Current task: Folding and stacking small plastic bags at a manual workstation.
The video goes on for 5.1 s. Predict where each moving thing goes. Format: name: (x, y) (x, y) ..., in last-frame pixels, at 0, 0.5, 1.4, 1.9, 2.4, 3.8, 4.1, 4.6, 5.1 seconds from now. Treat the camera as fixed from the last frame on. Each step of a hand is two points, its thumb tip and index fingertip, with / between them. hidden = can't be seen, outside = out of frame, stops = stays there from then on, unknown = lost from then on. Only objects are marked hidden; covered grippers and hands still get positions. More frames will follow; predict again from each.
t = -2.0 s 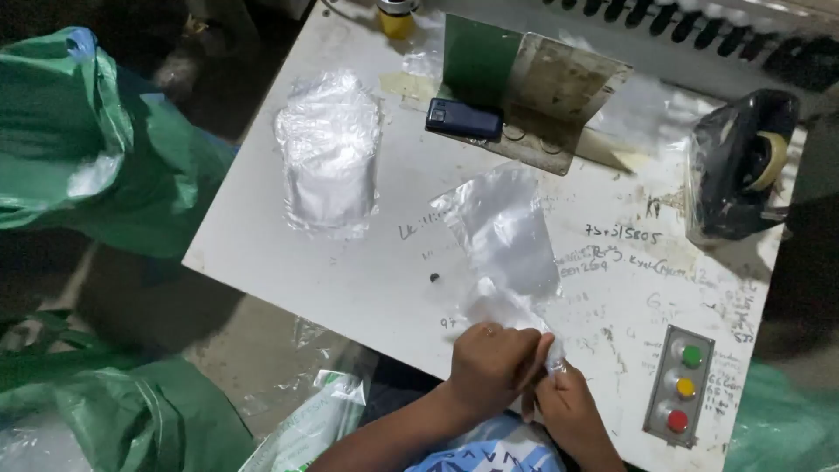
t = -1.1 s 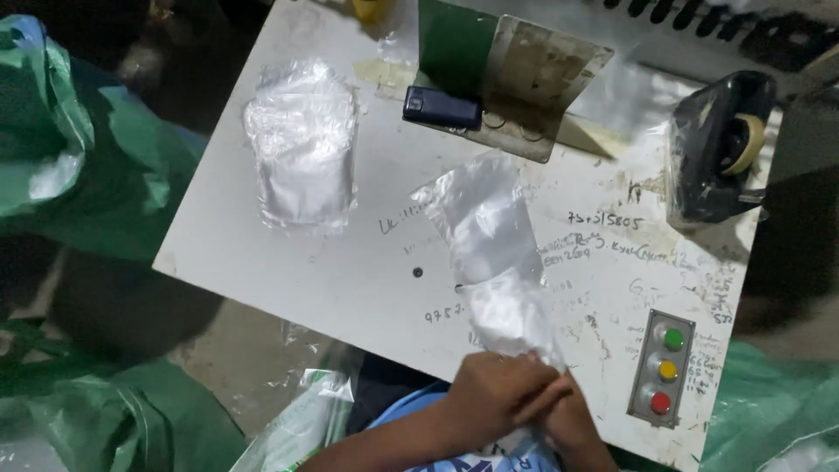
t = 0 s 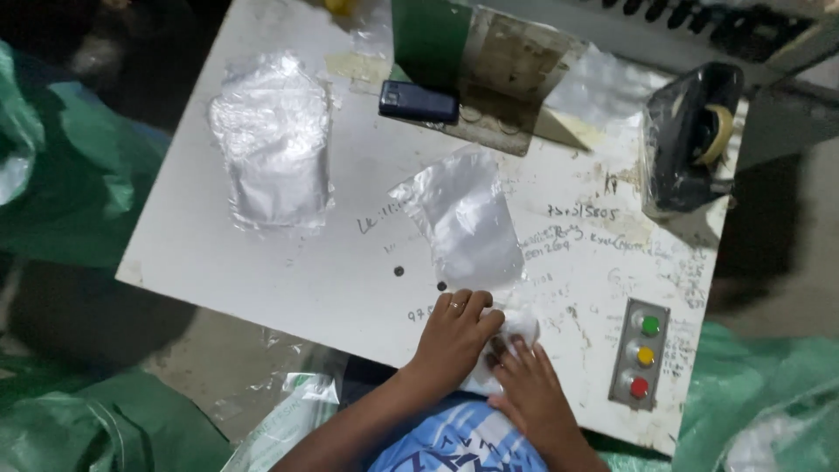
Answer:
bundle of clear plastic bags: (506, 344) (503, 374) (495, 336) (502, 339) (548, 341) (769, 433) (785, 445) stops
bundle of clear plastic bags: (465, 220) (465, 220) (465, 220) (465, 220) (465, 220) (476, 223) (483, 237) (498, 397) (539, 347)
left hand: (478, 322)/(490, 321) (500, 347)/(487, 342) (488, 352)/(490, 350) (508, 366)/(503, 367) (540, 371)/(548, 366) (464, 200)/(398, 173) (488, 238)/(473, 232) (485, 397)/(443, 419) (511, 355)/(487, 319)
right hand: (488, 399)/(490, 367) (518, 362)/(517, 342) (767, 185)/(785, 181) (704, 218)/(705, 244) (558, 361)/(557, 382) (773, 444)/(767, 452) (623, 354)/(656, 337) (524, 411)/(516, 387) (547, 357)/(549, 349)

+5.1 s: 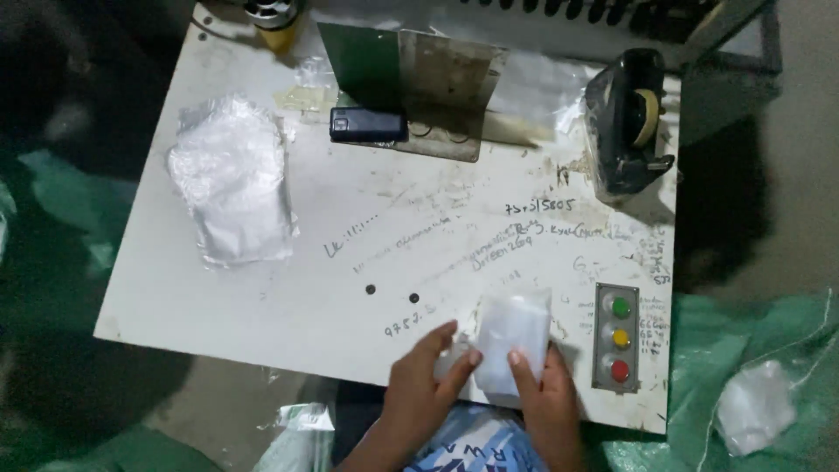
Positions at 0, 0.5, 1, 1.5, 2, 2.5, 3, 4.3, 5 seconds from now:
bundle of clear plastic bags: (511, 344) (532, 323) (520, 332) (439, 344) (454, 345) (464, 346) (462, 332) (482, 304) (478, 367)
single clear plastic bag: hidden hidden (319, 250) (394, 337) (449, 319) (465, 323) (466, 329) (483, 304) (479, 366)
left hand: (474, 355)/(453, 324) (283, 242)/(283, 243) (337, 255)/(310, 251) (375, 328)/(392, 329) (437, 335)/(438, 337) (464, 339)/(457, 338) (455, 295)/(459, 318) (469, 307)/(479, 285) (478, 335)/(470, 319)
right hand: (514, 353)/(519, 344) (508, 337)/(505, 324) (498, 341)/(503, 329) (434, 341)/(431, 338) (458, 348)/(456, 333) (470, 346)/(469, 329) (485, 374)/(457, 322) (503, 300)/(498, 273) (487, 344)/(488, 335)

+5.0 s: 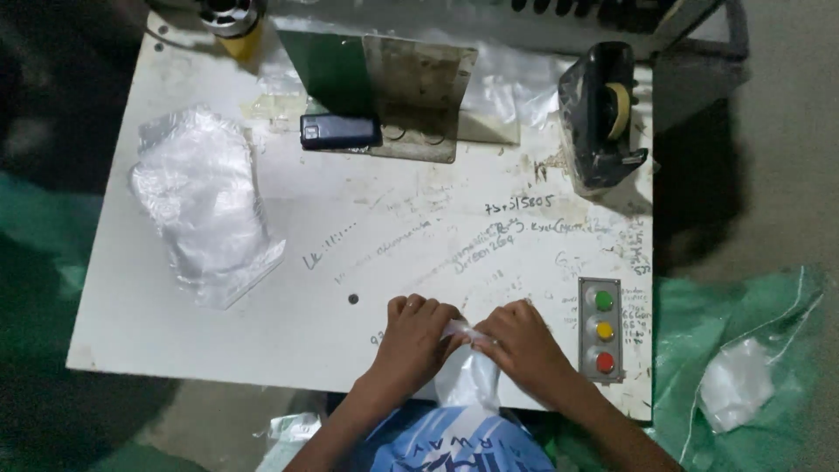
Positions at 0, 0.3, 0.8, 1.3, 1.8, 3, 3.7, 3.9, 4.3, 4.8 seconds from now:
bundle of clear plastic bags: (468, 367) (472, 368) (472, 372) (435, 324) (472, 335) (713, 363) outside (740, 374) (741, 386) (741, 386)
single clear plastic bag: (468, 367) (472, 366) (472, 372) (433, 328) (469, 337) (738, 363) outside (753, 376) hidden hidden
bundle of clear plastic bags: hidden hidden hidden hidden hidden hidden (292, 70) (292, 70) (292, 70) (295, 41)
bundle of clear plastic bags: hidden hidden hidden hidden hidden hidden (515, 92) (515, 92) (515, 92) (526, 65)
left hand: (466, 336)/(457, 320) (458, 331)/(451, 326) (452, 339)/(443, 341) (429, 340)/(423, 344) (466, 347)/(456, 357) (573, 347)/(569, 340) (538, 347)/(537, 337) (527, 344)/(528, 333) (432, 280)/(420, 248) (273, 16)/(278, 29)
right hand: (475, 344)/(476, 335) (482, 341)/(477, 327) (477, 339)/(478, 324) (620, 133)/(617, 151) (615, 228)/(617, 240) (730, 368)/(755, 364) outside (751, 392)/(745, 397) (476, 317)/(475, 296) (502, 66)/(530, 59)

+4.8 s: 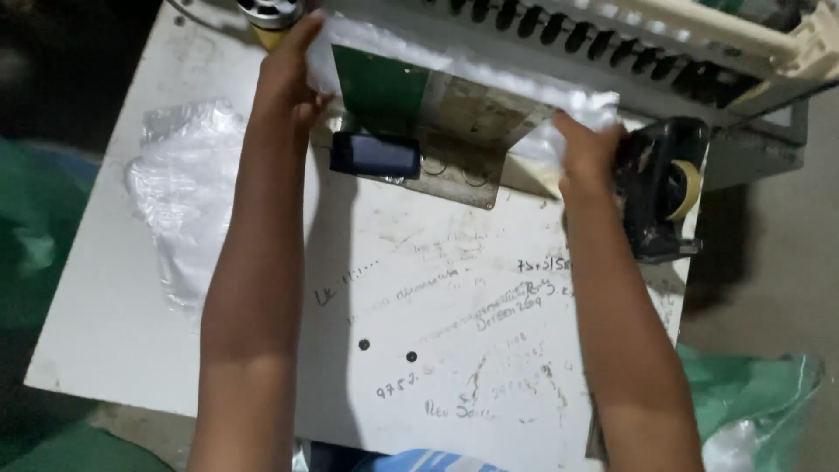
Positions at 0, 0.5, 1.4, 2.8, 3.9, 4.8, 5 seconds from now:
bundle of clear plastic bags: (338, 46) (263, 42) (405, 296) stops
bundle of clear plastic bags: (583, 115) (566, 205) (598, 406) outside outside (495, 442) (512, 430)
left hand: (321, 17)/(320, 27) (262, 45)/(202, 37) (515, 361)/(542, 363) outside (415, 367)/(419, 368) (498, 441)/(492, 372) (430, 385)/(433, 382)
right hand: (556, 110)/(587, 107) (572, 251)/(617, 235) (604, 435)/(618, 454) outside outside/(552, 417) (485, 462)/(480, 398) (496, 430)/(491, 412)

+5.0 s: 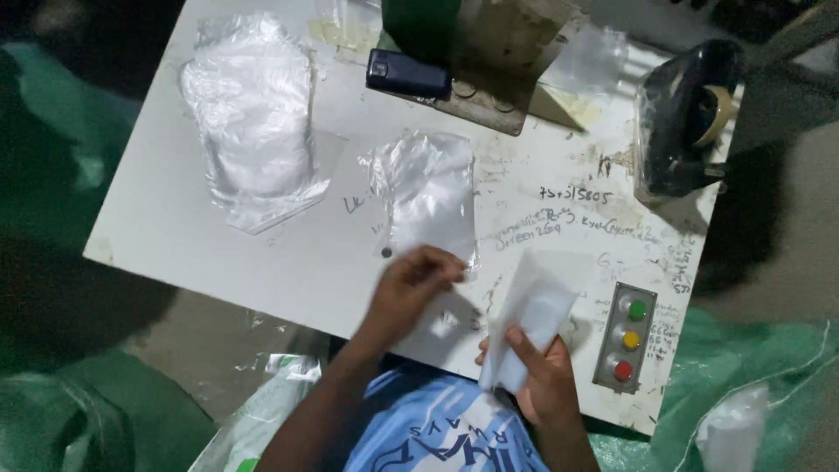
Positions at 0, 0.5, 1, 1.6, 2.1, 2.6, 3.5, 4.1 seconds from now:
bundle of clear plastic bags: (528, 321) (535, 324) (534, 320) (524, 321) (508, 312) (499, 360) (537, 308) (529, 317)
single clear plastic bag: hidden (302, 181) (304, 226) (312, 247) (455, 316) (475, 310) (530, 307) (529, 317)
left hand: (453, 270)/(455, 271) (296, 190)/(292, 193) (262, 208)/(286, 224) (290, 231)/(291, 247) (449, 276)/(455, 288) (510, 329)/(503, 325) (526, 349)/(547, 310) (509, 350)/(529, 312)
right hand: (512, 329)/(508, 319) (519, 326)/(522, 313) (518, 323)/(526, 306) (506, 324)/(515, 307) (496, 322)/(514, 305) (509, 321)/(524, 279) (581, 314)/(564, 306) (545, 319)/(563, 300)

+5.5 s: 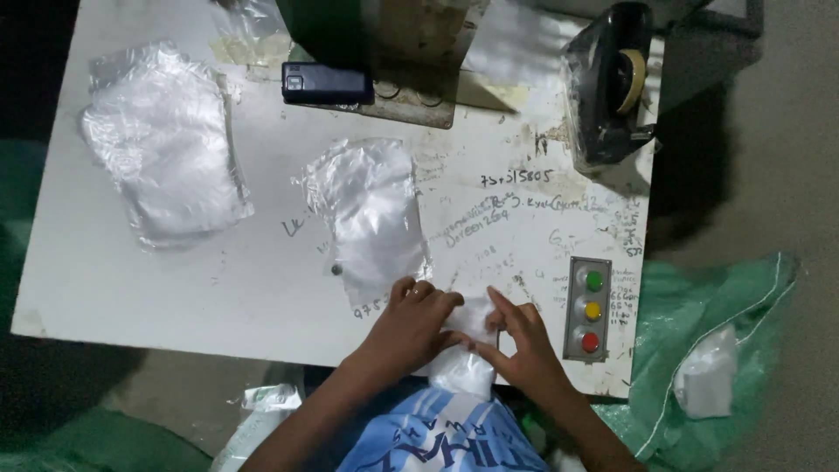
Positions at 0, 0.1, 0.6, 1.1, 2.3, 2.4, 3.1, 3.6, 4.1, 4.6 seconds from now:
bundle of clear plastic bags: (467, 347) (467, 346) (469, 333) (481, 315) (472, 349) (471, 350) (470, 352) (470, 355) (478, 335) (486, 306)
single clear plastic bag: (467, 347) (467, 346) (469, 333) (481, 315) (472, 349) (471, 350) (470, 352) (470, 355) (478, 335) (486, 306)
left hand: (467, 341)/(458, 301) (458, 328)/(452, 316) (467, 314)/(460, 309) (462, 313)/(440, 285) (468, 322)/(461, 318) (465, 324)/(460, 320) (465, 324)/(457, 321) (466, 327)/(461, 324) (485, 292)/(479, 303) (465, 292)/(470, 270)
right hand: (472, 350)/(490, 290) (471, 340)/(473, 315) (457, 368)/(496, 295) (480, 338)/(496, 312) (486, 338)/(491, 323) (484, 338)/(487, 318) (485, 335)/(489, 328) (485, 335)/(488, 318) (458, 364)/(496, 292) (456, 378)/(460, 326)

